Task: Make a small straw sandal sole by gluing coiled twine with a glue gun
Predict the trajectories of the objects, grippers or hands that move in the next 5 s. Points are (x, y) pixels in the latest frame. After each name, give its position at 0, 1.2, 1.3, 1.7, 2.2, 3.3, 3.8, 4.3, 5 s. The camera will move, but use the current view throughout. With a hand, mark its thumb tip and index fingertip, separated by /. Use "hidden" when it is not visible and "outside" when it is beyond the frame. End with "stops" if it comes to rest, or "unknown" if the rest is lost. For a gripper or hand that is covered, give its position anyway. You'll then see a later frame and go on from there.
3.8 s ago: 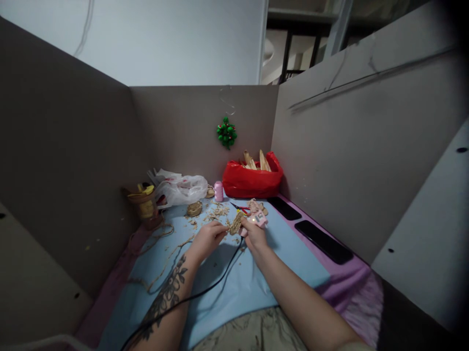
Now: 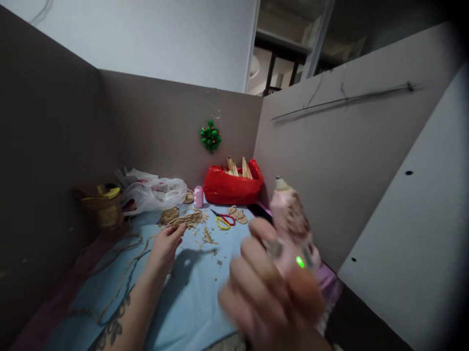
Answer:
pink glue gun: (293, 239) (230, 228) (231, 228) (235, 227) (234, 226) (228, 228) (224, 232) (218, 240) (226, 230)
coiled twine sole with trailing braid: (188, 220) (197, 235) (197, 236) (199, 237) (199, 239) (202, 242) (200, 244) (200, 246) (200, 249)
left hand: (189, 225)/(185, 228) (194, 232)/(193, 233) (193, 231)/(192, 232) (194, 233)/(193, 234) (194, 233)/(191, 234) (198, 239)/(194, 238) (199, 238)/(195, 238) unknown
right hand: (271, 241)/(260, 221) (210, 237)/(219, 220) unknown

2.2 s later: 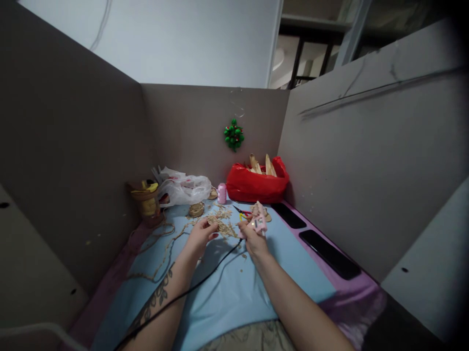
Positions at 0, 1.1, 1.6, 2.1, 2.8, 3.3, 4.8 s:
pink glue gun: (258, 220) (252, 222) (249, 225) (242, 232) (251, 224) (252, 224) hidden
coiled twine sole with trailing braid: (225, 229) (227, 232) (226, 234) (226, 236) (226, 239) stops
right hand: (241, 223)/(251, 217) (236, 227)/(241, 220) (234, 229)/(237, 214) (231, 232)/(231, 220) (234, 229)/(239, 217) (235, 228)/(240, 218) unknown

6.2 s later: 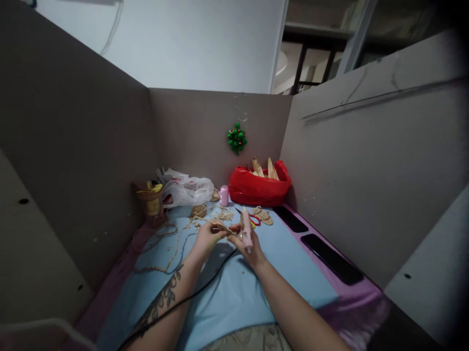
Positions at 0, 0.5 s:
pink glue gun: (246, 229) (240, 240)
right hand: (230, 235)/(238, 217) (236, 234)/(233, 225)

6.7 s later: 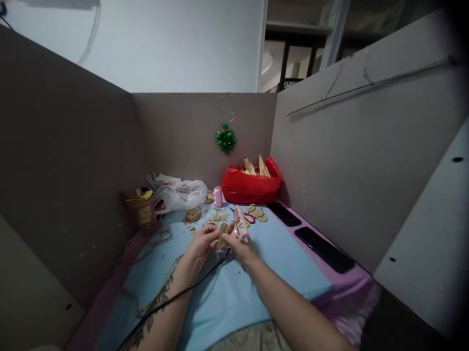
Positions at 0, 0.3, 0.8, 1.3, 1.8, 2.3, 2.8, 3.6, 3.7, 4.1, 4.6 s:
pink glue gun: (241, 226) (241, 225) (247, 223) (252, 222) (251, 221) (259, 223) (250, 221) (245, 222) stops
coiled twine sole with trailing braid: (222, 237) (222, 236) (227, 230) (220, 224) (226, 228) (218, 222) (220, 223) (222, 224) (222, 224) (224, 224) (226, 226)
right hand: (224, 234)/(231, 215) (224, 234)/(232, 213) (228, 228)/(236, 216) (236, 223)/(244, 220) (232, 225)/(241, 220) (244, 220)/(257, 211) (233, 227)/(240, 222) (229, 233)/(235, 222) (229, 232)/(235, 221) (229, 230)/(235, 221) (231, 227)/(236, 222)

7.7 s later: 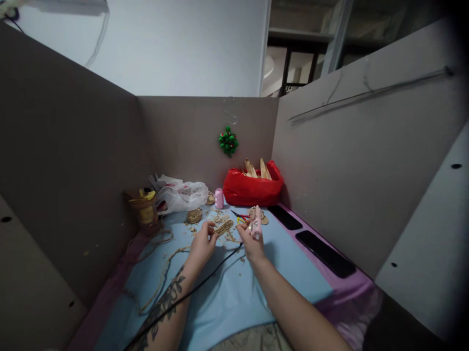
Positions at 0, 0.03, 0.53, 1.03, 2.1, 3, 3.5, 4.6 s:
pink glue gun: (256, 223) (256, 223) (253, 223) (256, 225) hidden (230, 235) stops
coiled twine sole with trailing braid: (224, 228) (224, 228) (224, 232) (229, 226) (212, 225) stops
left hand: (216, 234)/(215, 226) (216, 234)/(215, 226) (213, 235)/(217, 228) (223, 234)/(222, 238) (207, 225)/(205, 219) (209, 227)/(206, 219) stops

